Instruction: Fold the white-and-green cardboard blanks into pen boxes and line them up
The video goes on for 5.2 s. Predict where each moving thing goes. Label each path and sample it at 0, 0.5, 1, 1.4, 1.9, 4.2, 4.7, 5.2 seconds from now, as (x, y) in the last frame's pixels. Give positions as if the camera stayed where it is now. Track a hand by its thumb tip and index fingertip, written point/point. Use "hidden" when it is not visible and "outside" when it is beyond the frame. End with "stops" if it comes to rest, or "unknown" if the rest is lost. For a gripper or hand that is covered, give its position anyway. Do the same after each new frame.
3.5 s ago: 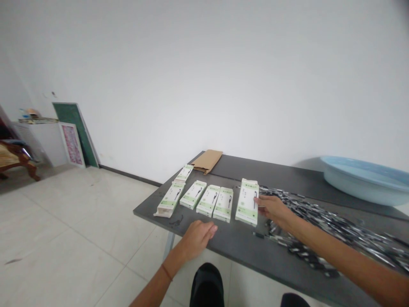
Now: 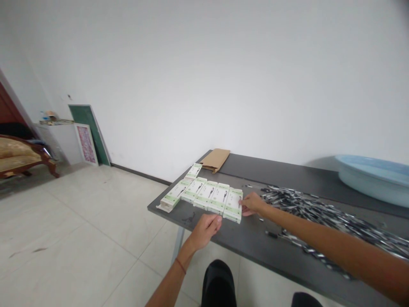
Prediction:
white-and-green pen box with open flap: (194, 171) (194, 171) (194, 171) (194, 171) (194, 171) (196, 169) (191, 164) (201, 153)
left hand: (222, 217)/(215, 232) (222, 218)/(215, 232) (225, 219)/(217, 234) (227, 219)/(219, 234) (227, 219)/(219, 234) (196, 173)/(193, 170) (189, 168)/(186, 165) (199, 162)/(196, 150)
right hand: (236, 196)/(236, 197) (262, 203)/(264, 204) (281, 249)/(302, 268) (291, 253)/(310, 274) (291, 255)/(310, 272) unknown

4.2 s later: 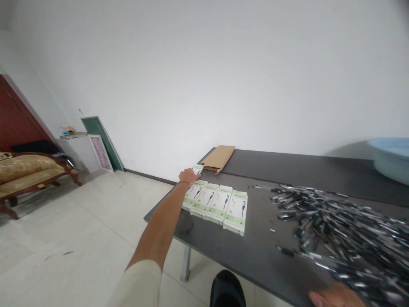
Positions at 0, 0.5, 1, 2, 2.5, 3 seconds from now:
white-and-green pen box with open flap: (196, 171) (190, 166) (195, 155) hidden hidden hidden
left hand: (196, 176)/(192, 173) (189, 171)/(185, 167) (195, 166)/(190, 153) outside/(297, 267) unknown

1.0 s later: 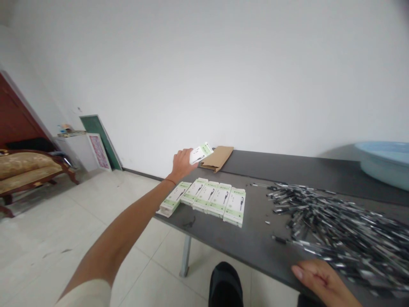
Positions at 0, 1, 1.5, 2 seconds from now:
white-and-green pen box with open flap: (199, 154) outside hidden hidden
left hand: (197, 164)/(194, 152) (299, 267)/(284, 238) unknown

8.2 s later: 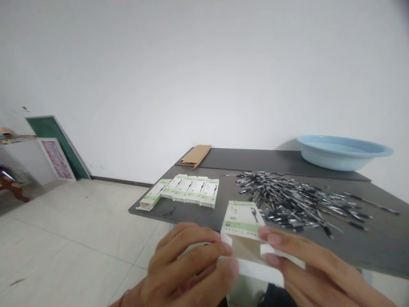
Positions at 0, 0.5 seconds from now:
left hand: (228, 269)/(235, 271) (222, 248)/(231, 241)
right hand: (301, 281)/(268, 262) (289, 275)/(278, 255)

